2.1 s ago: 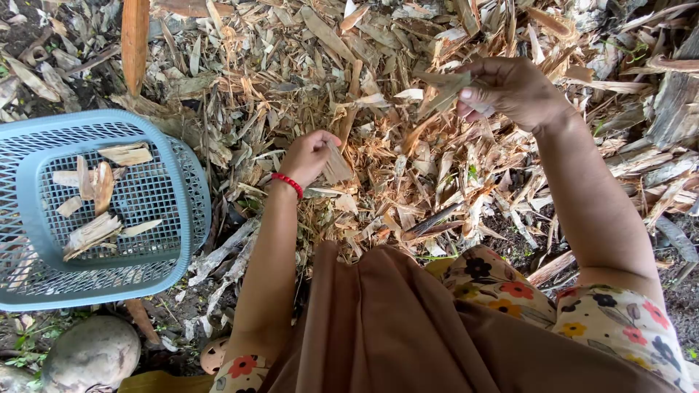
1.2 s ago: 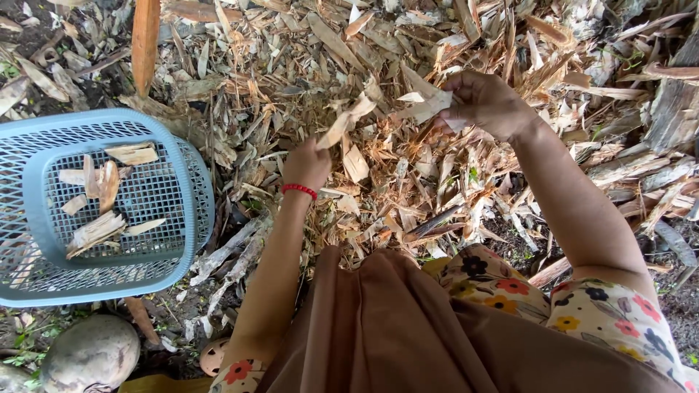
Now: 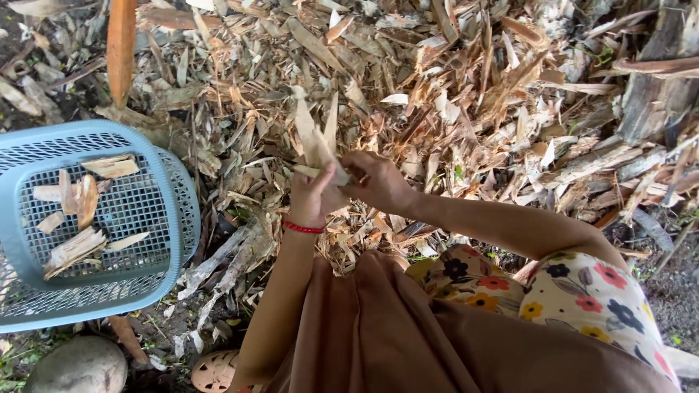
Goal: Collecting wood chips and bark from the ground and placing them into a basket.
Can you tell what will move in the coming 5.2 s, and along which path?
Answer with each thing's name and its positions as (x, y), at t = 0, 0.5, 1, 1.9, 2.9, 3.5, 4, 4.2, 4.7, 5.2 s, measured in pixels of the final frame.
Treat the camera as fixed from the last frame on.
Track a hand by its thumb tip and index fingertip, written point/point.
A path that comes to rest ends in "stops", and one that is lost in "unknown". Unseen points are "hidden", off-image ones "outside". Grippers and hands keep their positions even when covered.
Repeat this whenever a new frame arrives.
bunch of pale wood chips: (331, 175) (60, 187) (84, 209) stops
bunch of long tan wood chips: (315, 140) (63, 174) (124, 205) stops
handful of bark scraps: hidden hidden hidden hidden hidden hidden hidden hidden (457, 80) (483, 81)
left hand: (332, 166)/(327, 153) (35, 207)/(65, 176) (329, 199)/(325, 188) (300, 153)/(285, 130) (319, 168)/(314, 152) (332, 176)/(329, 158) (334, 178)/(332, 159) (335, 177)/(332, 159) (395, 159)/(393, 120) (370, 151)/(366, 141)
right hand: (344, 179)/(344, 166) (406, 132)/(398, 130) (455, 83)/(447, 60) (416, 177)/(409, 151) (429, 178)/(422, 170) (546, 77)/(555, 65) (432, 141)/(424, 135) (497, 79)/(508, 61) (464, 94)/(474, 104) (487, 76)/(482, 82)

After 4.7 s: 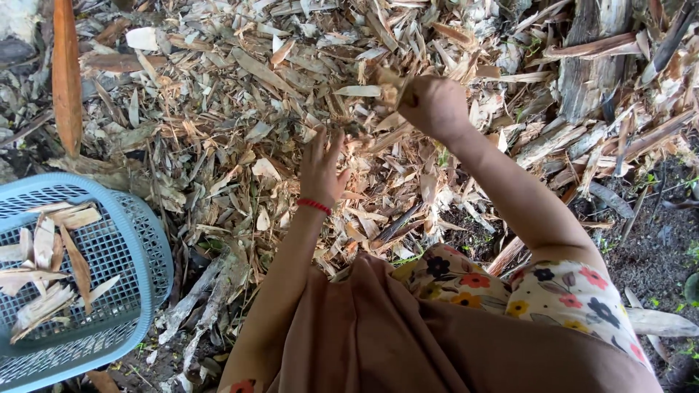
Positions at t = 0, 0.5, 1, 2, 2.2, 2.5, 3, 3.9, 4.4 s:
handful of bark scraps: (391, 85) (412, 83) (333, 124) (611, 55) hidden hidden hidden hidden hidden
small pale wood chips: hidden hidden hidden hidden hidden hidden (422, 192) (350, 175) (77, 244)
left hand: (349, 169)/(339, 132) (323, 166)/(318, 157) (318, 154)/(318, 143) (318, 172)/(320, 153) (309, 167)/(313, 152) (302, 168)/(304, 157) (344, 187)/(348, 182) (341, 186)/(342, 178) (90, 225)/(68, 226)
right hand: (400, 97)/(412, 105) (414, 78)/(412, 84) (349, 136)/(350, 134) (626, 54)/(620, 59) outside (509, 119)/(507, 125) (423, 190)/(428, 186) (404, 166)/(394, 156) (430, 141)/(420, 130)

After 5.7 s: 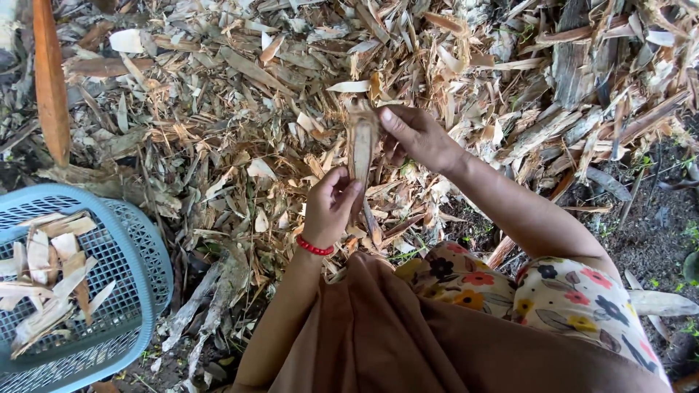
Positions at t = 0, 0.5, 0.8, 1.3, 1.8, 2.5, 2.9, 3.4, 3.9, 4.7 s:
flat oblong brown wood piece: (362, 147) (361, 158) (360, 163) (359, 167) (359, 176) (65, 264) hidden hidden hidden hidden
flat tan wood chip: hidden hidden hidden hidden hidden hidden (430, 138) (366, 159) (357, 165) (334, 172)
left hand: (357, 183)/(356, 182) (341, 185)/(349, 186) (336, 185)/(346, 181) (350, 178)/(344, 189) (366, 187)/(367, 171) (36, 273)/(53, 250) (206, 166)/(203, 159) (359, 177)/(358, 176) (352, 176)/(344, 164) (336, 174)/(335, 173)
right hand: (382, 119)/(374, 131) (373, 129)/(375, 144) (376, 130)/(384, 146) (376, 134)/(380, 150) (373, 152)/(372, 170) (507, 126)/(502, 98) (439, 116)/(436, 113) (377, 164)/(376, 160) (372, 167)/(371, 172) (409, 155)/(406, 157)

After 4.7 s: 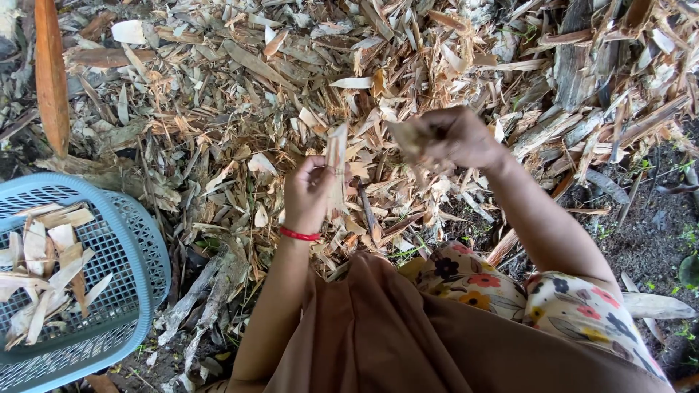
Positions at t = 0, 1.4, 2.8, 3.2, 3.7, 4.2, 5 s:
flat tan wood chip: (336, 166) (185, 152) hidden hidden hidden hidden hidden
brown bark scraps: (415, 142) (626, 33) hidden hidden hidden hidden hidden
thin tan wood slivers: hidden hidden hidden hidden (334, 129) (333, 137) (359, 158)
left hand: (339, 168)/(338, 166) (209, 160)/(177, 147) (157, 163)/(145, 157) (228, 149)/(222, 139) (302, 164)/(300, 156) (308, 168)/(307, 162) (359, 169)/(365, 173)
right hand: (413, 150)/(410, 152) (677, 8)/(634, 12) (424, 159)/(433, 150) (431, 157)/(429, 152) (384, 134)/(385, 121) (355, 151)/(356, 150) (376, 177)/(381, 173)

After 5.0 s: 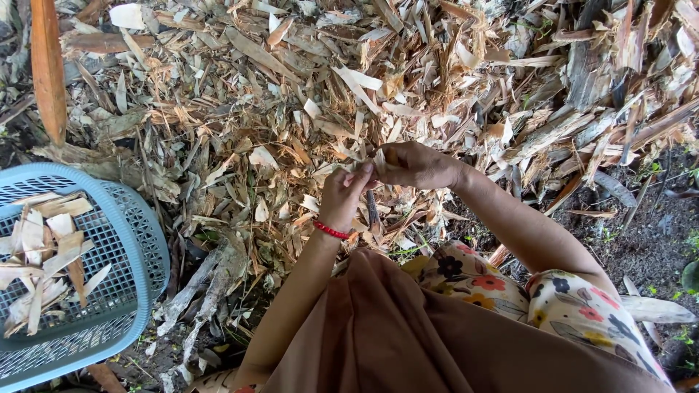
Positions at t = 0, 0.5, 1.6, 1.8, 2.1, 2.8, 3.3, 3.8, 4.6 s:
thin tan wood slivers: (366, 160) (362, 164) (17, 270) (17, 270) (17, 270) (17, 270) hidden hidden hidden
white pointed wood chip: (364, 80) (364, 80) (364, 80) (364, 80) (347, 78) (324, 123) (280, 158) (263, 161) (212, 155)
left hand: (365, 170)/(371, 174) (346, 161)/(355, 164) (33, 225)/(56, 196) (73, 210)/(85, 190) (169, 171)/(177, 167) (315, 137)/(312, 128) (284, 158)/(284, 149) (246, 155)/(262, 144) (221, 149)/(249, 138)
right hand: (382, 179)/(387, 174) (370, 178)/(375, 169) (405, 113)/(407, 89) (419, 89)/(416, 90) (354, 89)/(362, 59) (343, 112)/(344, 119) (308, 167)/(319, 152) (314, 145)/(328, 151) (227, 126)/(219, 111)

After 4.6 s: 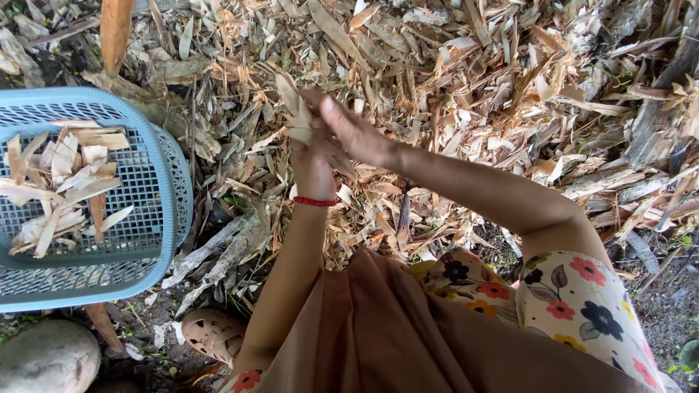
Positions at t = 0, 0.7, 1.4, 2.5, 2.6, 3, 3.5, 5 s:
short pale wood piece: hidden hidden (222, 143) (95, 215) (95, 215) (95, 215) hidden hidden
long grey-brown bark strip: (337, 34) (337, 34) (337, 34) (357, 20) (364, 29) (308, 158) (63, 173) hidden
left hand: (306, 123)/(329, 120) (279, 137)/(275, 133) (244, 144)/(240, 133) (264, 140)/(271, 134) (287, 136)/(292, 133) (308, 141)/(313, 145) (17, 204)/(62, 157) (214, 118)/(229, 111)
right hand: (331, 102)/(311, 87) (376, 146)/(371, 125) (327, 80)/(336, 71) (391, 43)/(400, 46) (395, 50)/(396, 62) (346, 164)/(347, 154) (410, 69)/(416, 43) (510, 89)/(545, 67)

